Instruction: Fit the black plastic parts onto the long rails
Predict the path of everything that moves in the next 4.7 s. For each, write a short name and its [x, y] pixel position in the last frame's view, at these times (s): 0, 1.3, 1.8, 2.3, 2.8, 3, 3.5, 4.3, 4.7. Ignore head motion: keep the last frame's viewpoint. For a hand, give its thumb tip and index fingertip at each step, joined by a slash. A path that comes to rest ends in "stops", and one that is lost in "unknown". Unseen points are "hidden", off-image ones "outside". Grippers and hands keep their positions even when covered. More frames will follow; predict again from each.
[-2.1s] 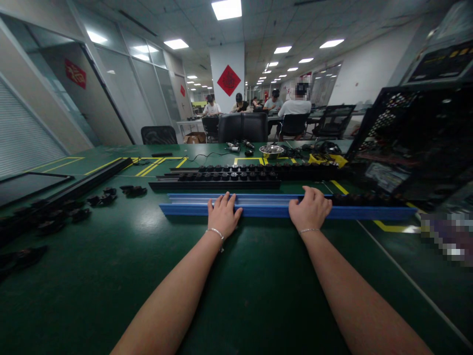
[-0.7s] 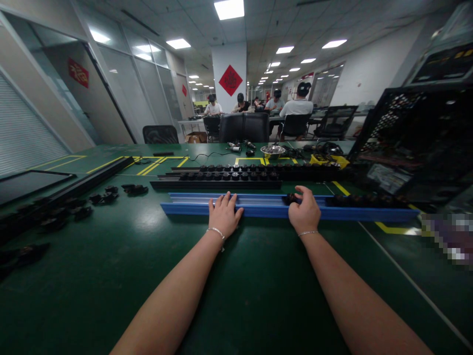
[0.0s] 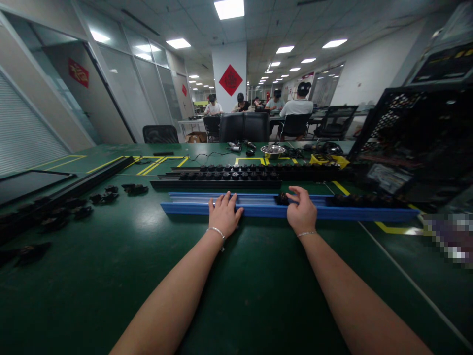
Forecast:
black plastic part: [282, 199] [259, 198] [250, 199] [251, 198] [248, 198] [247, 198] [237, 198] [225, 198] [219, 198]
left hand: [242, 207]/[236, 195] [242, 207]/[236, 195] [251, 222]/[254, 203] [257, 219]/[259, 199] [252, 220]/[255, 200] [252, 220]/[255, 200] [243, 218]/[244, 200] [231, 215]/[232, 200] [224, 215]/[225, 199]
right hand: [294, 206]/[290, 188] [273, 212]/[260, 191] [265, 217]/[251, 194] [272, 213]/[267, 195] [271, 214]/[265, 201] stops

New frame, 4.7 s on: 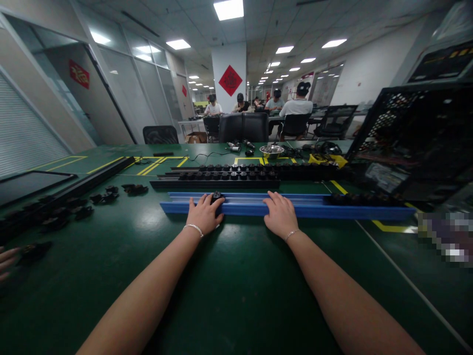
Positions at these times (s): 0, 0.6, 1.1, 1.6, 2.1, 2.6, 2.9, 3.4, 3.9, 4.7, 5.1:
black plastic part: [217, 197] [214, 197] [208, 197] [199, 197] [194, 197] [189, 196] [181, 196] [175, 197] [167, 197] [158, 198] [132, 204]
left hand: [222, 214]/[223, 199] [220, 214]/[221, 199] [212, 213]/[215, 199] [206, 212]/[208, 198] [201, 211]/[201, 198] [193, 212]/[195, 197] [185, 211]/[188, 197] [179, 210]/[182, 197] [172, 211]/[174, 197] [168, 209]/[166, 195] [148, 211]/[139, 203]
right hand: [270, 213]/[263, 202] [261, 211]/[263, 204] [262, 212]/[264, 205] [262, 212]/[264, 205] [262, 211]/[264, 205] [262, 212]/[264, 205] [262, 211]/[264, 205] [262, 211]/[263, 205] [262, 211]/[264, 205] [262, 211]/[266, 208] [265, 205]/[267, 208]

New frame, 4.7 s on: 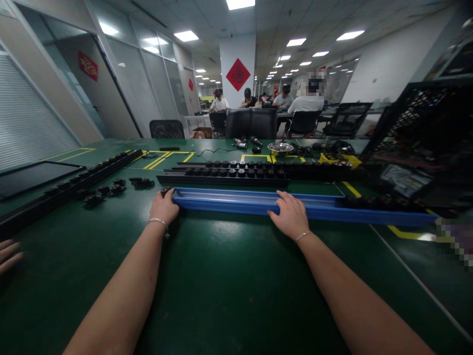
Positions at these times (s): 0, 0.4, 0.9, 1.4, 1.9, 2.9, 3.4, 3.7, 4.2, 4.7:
black plastic part: [166, 192] [139, 198] [123, 200] stops
black plastic part: [342, 202] [342, 202] [342, 202] [339, 201] [336, 199] [330, 199] [324, 199] [319, 198] [311, 198] [305, 198]
left hand: [174, 204]/[173, 189] [154, 204]/[146, 197] [140, 201]/[132, 200] [235, 199]/[233, 187] [246, 204]/[242, 192] stops
right hand: [270, 211]/[274, 207] [273, 204]/[275, 207] [301, 199]/[299, 194] [328, 204]/[348, 193] [326, 203]/[342, 193] [324, 200]/[333, 193] [318, 201]/[329, 191] [314, 200]/[324, 191] [306, 200]/[313, 194] [303, 201]/[307, 194]

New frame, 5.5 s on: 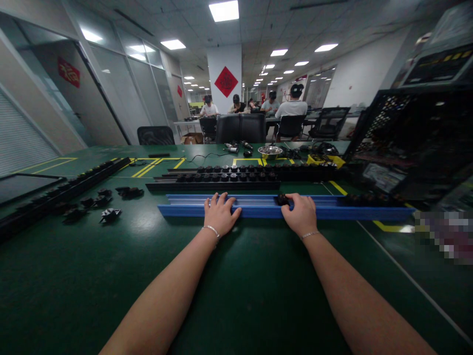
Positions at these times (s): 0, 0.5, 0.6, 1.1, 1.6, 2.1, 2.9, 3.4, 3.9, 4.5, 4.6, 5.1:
black plastic part: [282, 200] [276, 200] [274, 200] [270, 200] [264, 200] [260, 200] [252, 200] [249, 200] [249, 200] [241, 199] [240, 199] [234, 198]
right hand: [286, 205]/[285, 198] [283, 206]/[279, 197] [282, 207]/[277, 197] [277, 208]/[273, 197] [270, 211]/[266, 197] [268, 215]/[263, 197] [269, 220]/[257, 197] [262, 218]/[253, 197] [261, 219]/[255, 197] [261, 218]/[255, 200] stops

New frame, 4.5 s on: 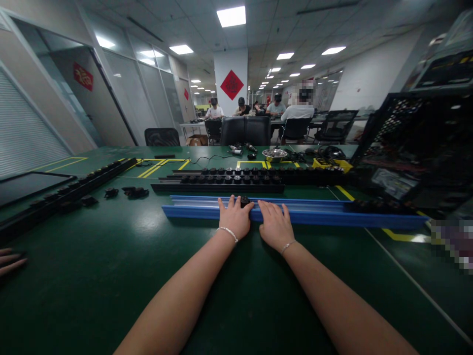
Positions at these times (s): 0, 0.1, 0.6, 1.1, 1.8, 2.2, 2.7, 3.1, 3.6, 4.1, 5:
black plastic part: [245, 202] [243, 202] [237, 201] [233, 202] [224, 201] [217, 201] [213, 201] [208, 200] [202, 200] [196, 200] [185, 200]
left hand: [248, 217]/[253, 203] [247, 216]/[252, 203] [240, 214]/[246, 203] [234, 219]/[242, 202] [223, 218]/[232, 201] [214, 217]/[225, 202] [210, 216]/[221, 202] [205, 217]/[216, 202] [201, 216]/[211, 201] [196, 215]/[205, 201] [187, 212]/[193, 201]

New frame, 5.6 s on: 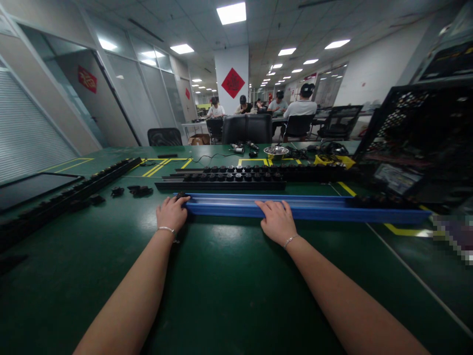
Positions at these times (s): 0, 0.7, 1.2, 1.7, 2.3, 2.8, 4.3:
black plastic part: [181, 197] [177, 197] [174, 197] [169, 198] [166, 198] [140, 209] [138, 214]
left hand: [183, 208]/[188, 198] [179, 208]/[184, 197] [178, 206]/[183, 197] [177, 206]/[178, 196] [175, 205]/[174, 196] [160, 212]/[149, 207] [236, 205]/[233, 196]
right hand: [266, 217]/[256, 203] [266, 217]/[256, 203] [266, 218]/[256, 203] [266, 217]/[256, 203] [266, 217]/[257, 203] [266, 217]/[257, 203] [314, 200]/[320, 189]

